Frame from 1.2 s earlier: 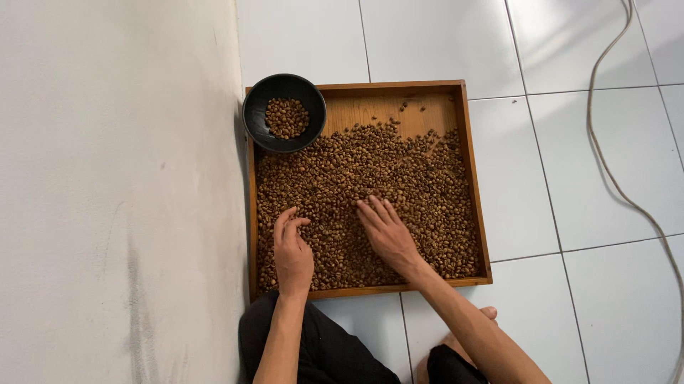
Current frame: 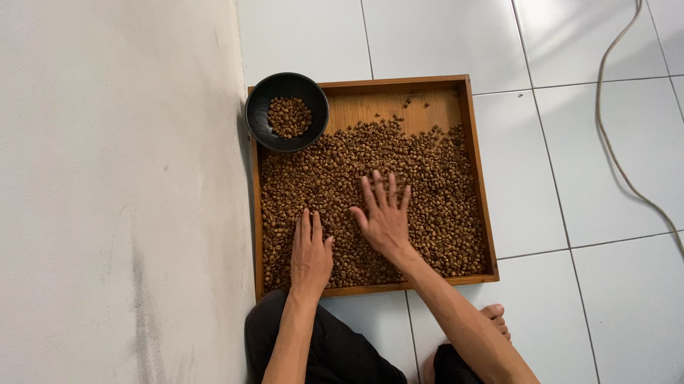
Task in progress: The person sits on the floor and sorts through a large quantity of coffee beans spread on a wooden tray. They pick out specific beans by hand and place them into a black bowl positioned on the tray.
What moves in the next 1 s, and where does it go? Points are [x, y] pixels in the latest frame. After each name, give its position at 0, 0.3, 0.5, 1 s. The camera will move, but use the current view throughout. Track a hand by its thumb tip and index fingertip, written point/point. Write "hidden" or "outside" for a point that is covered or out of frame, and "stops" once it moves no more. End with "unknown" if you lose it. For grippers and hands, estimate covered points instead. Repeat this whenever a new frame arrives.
left hand: [329, 238]/[316, 214] [344, 239]/[324, 209] [379, 274]/[373, 235] [344, 233]/[338, 217]
right hand: [351, 209]/[362, 177] [413, 197]/[422, 171] [432, 198]/[437, 177] [370, 235]/[385, 200]

